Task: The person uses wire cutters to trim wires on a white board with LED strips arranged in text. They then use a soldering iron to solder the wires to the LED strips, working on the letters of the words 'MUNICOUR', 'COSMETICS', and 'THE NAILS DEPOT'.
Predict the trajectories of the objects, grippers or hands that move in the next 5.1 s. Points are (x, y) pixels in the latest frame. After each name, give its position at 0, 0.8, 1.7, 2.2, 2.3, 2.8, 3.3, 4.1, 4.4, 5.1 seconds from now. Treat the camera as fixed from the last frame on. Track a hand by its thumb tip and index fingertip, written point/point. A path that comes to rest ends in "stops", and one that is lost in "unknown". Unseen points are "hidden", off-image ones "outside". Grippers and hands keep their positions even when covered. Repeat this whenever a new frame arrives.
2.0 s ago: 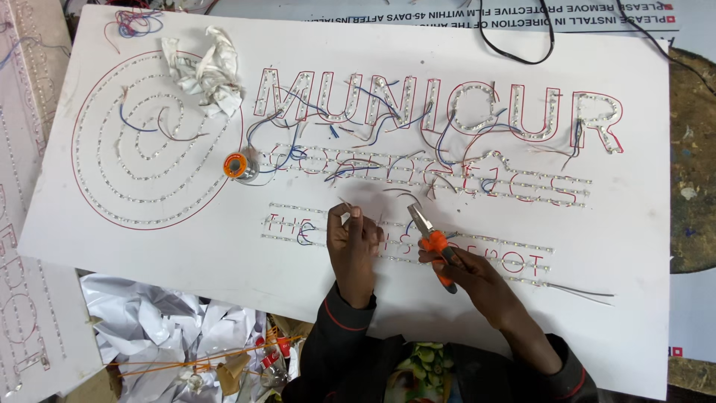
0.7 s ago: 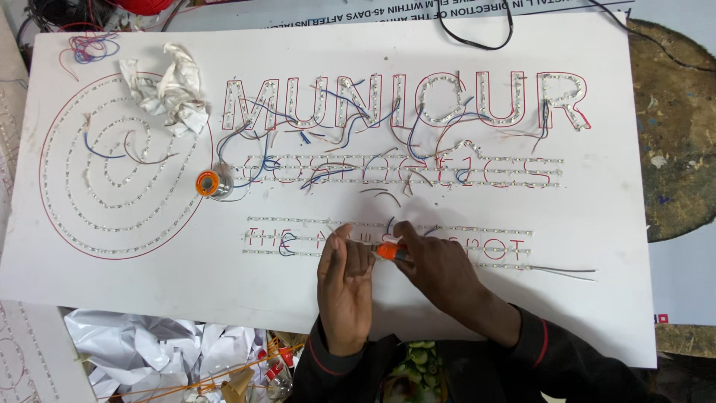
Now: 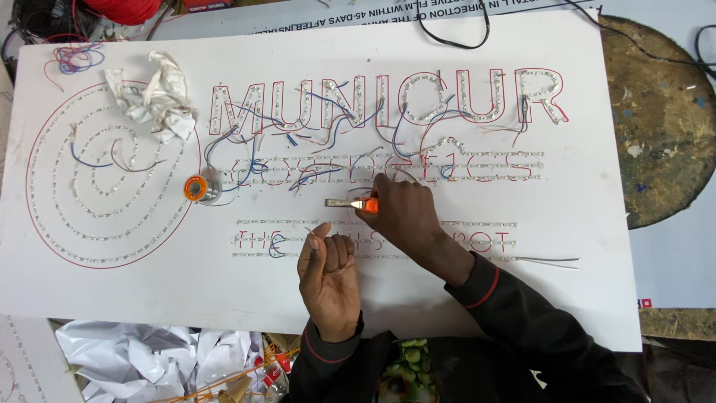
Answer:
orange-handled pliers: (365, 205) (446, 157) (397, 226) (404, 224) (404, 220) (398, 226) (394, 230) (412, 213) (533, 102) (400, 231)
short grey wire piece: (313, 233) hidden (320, 268) stops
left hand: (318, 242)/(328, 224) (332, 221)/(343, 215) (373, 230)/(387, 235) (372, 231)/(391, 227) (374, 230)/(391, 226) (371, 232)/(367, 250) (372, 234)/(364, 248) (394, 226)/(395, 237) (339, 238)/(353, 257) (375, 234)/(387, 247)
right hand: (363, 207)/(381, 197) (439, 169)/(448, 173) (392, 234)/(393, 223) (407, 229)/(406, 217) (405, 227)/(404, 216) (391, 230)/(395, 226) (392, 238)/(396, 230) (403, 204)/(420, 205) (490, 115)/(532, 136) (395, 239)/(395, 225)

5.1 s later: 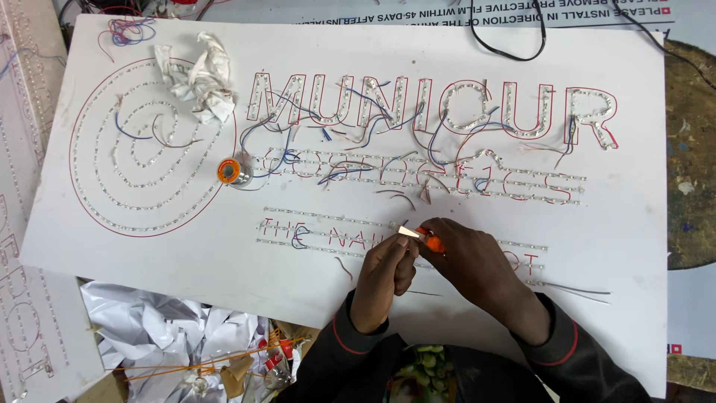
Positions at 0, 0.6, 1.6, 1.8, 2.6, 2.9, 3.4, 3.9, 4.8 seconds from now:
orange-handled pliers: (428, 240) (430, 233) (492, 188) (495, 195) (437, 208) (420, 212) (451, 210) (465, 224) (462, 231)
curved thin wire piece: hidden hidden hidden (349, 114) (370, 199) (339, 207) (344, 209) stops
left hand: (403, 239)/(414, 254) (412, 242)/(416, 256) (379, 122)/(371, 121) (368, 121)/(363, 122) (372, 200)/(392, 198) (391, 216)/(408, 228) (322, 202)/(338, 195) (314, 236)/(319, 227) (359, 218)/(362, 222)
right hand: (423, 247)/(423, 232) (428, 231)/(434, 223) (472, 201)/(491, 206) (475, 206)/(489, 208) (427, 213)/(430, 193) (411, 221)/(419, 205) (452, 216)/(460, 203) (464, 235)/(476, 220) (461, 248)/(468, 226)

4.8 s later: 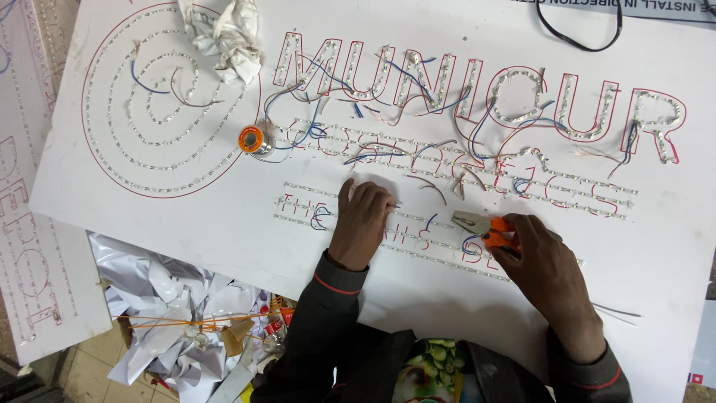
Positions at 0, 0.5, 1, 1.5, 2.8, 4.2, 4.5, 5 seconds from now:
orange-handled pliers: (494, 232) (493, 230) (495, 233) (495, 242) (455, 244) (445, 241) (442, 244) (459, 223)
blue and white wire length: (296, 140) (296, 140) (303, 99) (238, 109) (410, 243) (383, 216) (380, 225) (397, 230)
curved thin wire piece: (386, 201) (339, 161) (330, 179) stops
left hand: (385, 205)/(388, 210) (333, 171)/(332, 161) (318, 103)/(316, 100) (219, 94)/(225, 94) (427, 230)/(438, 235) (382, 207)/(414, 197) (370, 223)/(398, 253) (388, 231)/(414, 267)
right hand: (491, 250)/(501, 227) (489, 248)/(501, 227) (492, 250)/(501, 223) (496, 257)/(511, 235) (447, 245)/(449, 224) (437, 247)/(441, 243) (429, 248)/(439, 245) (449, 211)/(466, 204)

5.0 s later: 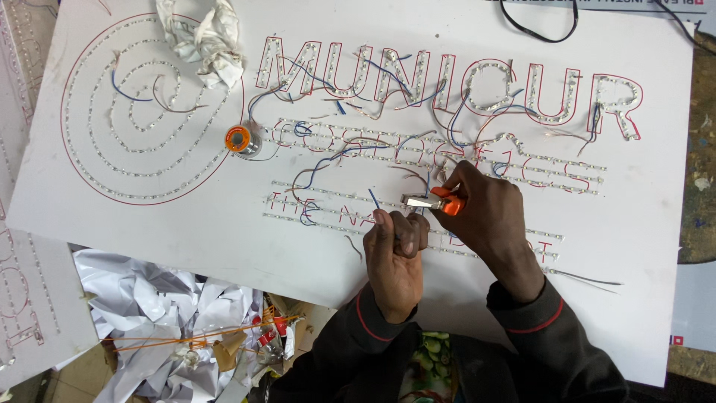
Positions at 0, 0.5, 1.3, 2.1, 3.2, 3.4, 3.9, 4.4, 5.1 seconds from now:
orange-handled pliers: (445, 204) (624, 64) (432, 203) (427, 205) (624, 100) (625, 128) (604, 147) stops
blue and white wire length: (387, 215) (354, 227) (399, 211) (402, 226) (388, 236) (392, 245) (401, 269) (400, 274) (383, 244)
left hand: (378, 216)/(405, 249) (342, 222)/(370, 237) (396, 208)/(391, 225) (404, 209)/(410, 224) (386, 218)/(396, 237) (395, 223)/(394, 244) (419, 251)/(400, 261) (409, 271)/(412, 278) (394, 260)/(409, 249)
right hand: (436, 200)/(451, 191) (593, 77)/(611, 59) (422, 211)/(428, 203) (418, 210)/(432, 204) (609, 108)/(627, 95) (600, 142)/(631, 130) (420, 248)/(419, 246) (412, 280)/(428, 279) (421, 252)/(430, 264)

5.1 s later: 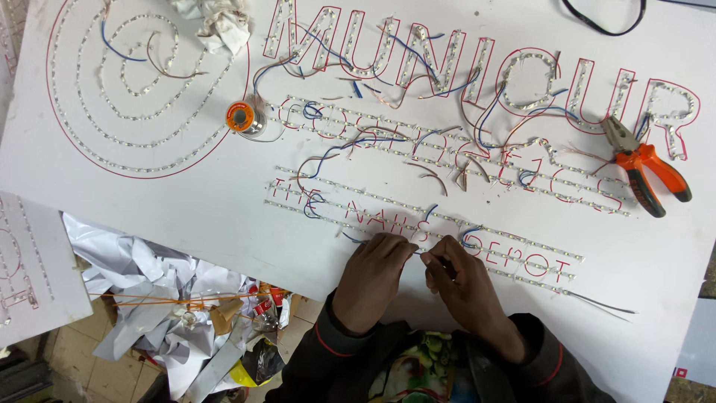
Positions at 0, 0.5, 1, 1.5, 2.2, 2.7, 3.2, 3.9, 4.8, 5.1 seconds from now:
blue soldering iron: hidden hidden hidden hidden hidden outside outside (477, 47) (502, 141) (499, 154)
orange spool of solder wire: (243, 118) (243, 118) (243, 118) (243, 118) (243, 118) (243, 118) (243, 118) (243, 118) (243, 118) (270, 135)
blue and white wire length: (386, 244) (401, 252) (369, 235) (286, 165) (282, 157) (285, 159) (288, 160) (279, 157) (287, 169) (287, 169)
left hand: (396, 262)/(413, 252) (391, 254)/(403, 252) (403, 248)/(408, 245) (324, 158)/(321, 154) (311, 158)/(306, 148) (311, 165)/(312, 150) (314, 170)/(312, 152) (312, 161)/(312, 155) (370, 192)/(376, 188) (371, 211)/(378, 212)
right hand: (425, 258)/(433, 270) (411, 262)/(421, 276) (422, 245)/(423, 260) (416, 254)/(416, 261) (469, 204)/(472, 207) outside outside (534, 19)/(492, 28) (512, 114)/(497, 128) (503, 127)/(493, 145)

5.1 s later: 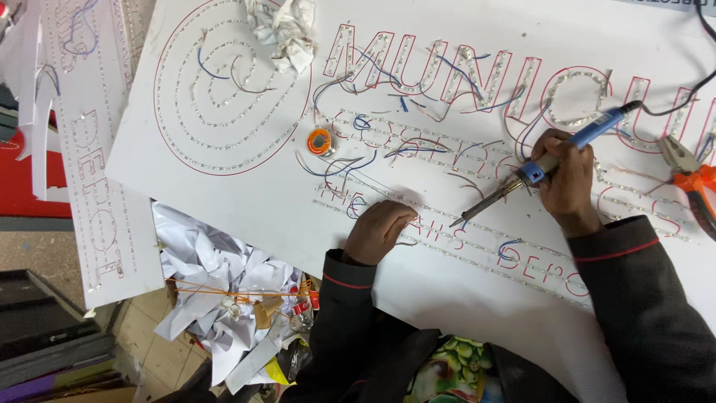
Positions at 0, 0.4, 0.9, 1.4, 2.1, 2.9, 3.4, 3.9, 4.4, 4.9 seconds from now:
blue soldering iron: (539, 167) (530, 175) (532, 175) (526, 176) (505, 180) (526, 182) stops
left hand: (408, 215)/(415, 216) (412, 225)/(415, 226) (428, 225)/(429, 223) (428, 218)/(429, 219) (410, 217)/(414, 220) (433, 224)/(433, 225) (431, 223)/(435, 222) (439, 231)/(439, 231) (431, 225)/(429, 225) (434, 226)/(436, 224)
right hand: (544, 141)/(534, 158) (534, 147)/(529, 165) (540, 145)/(530, 166) (536, 148)/(528, 166) (510, 156)/(497, 174) (534, 150)/(522, 174) stops

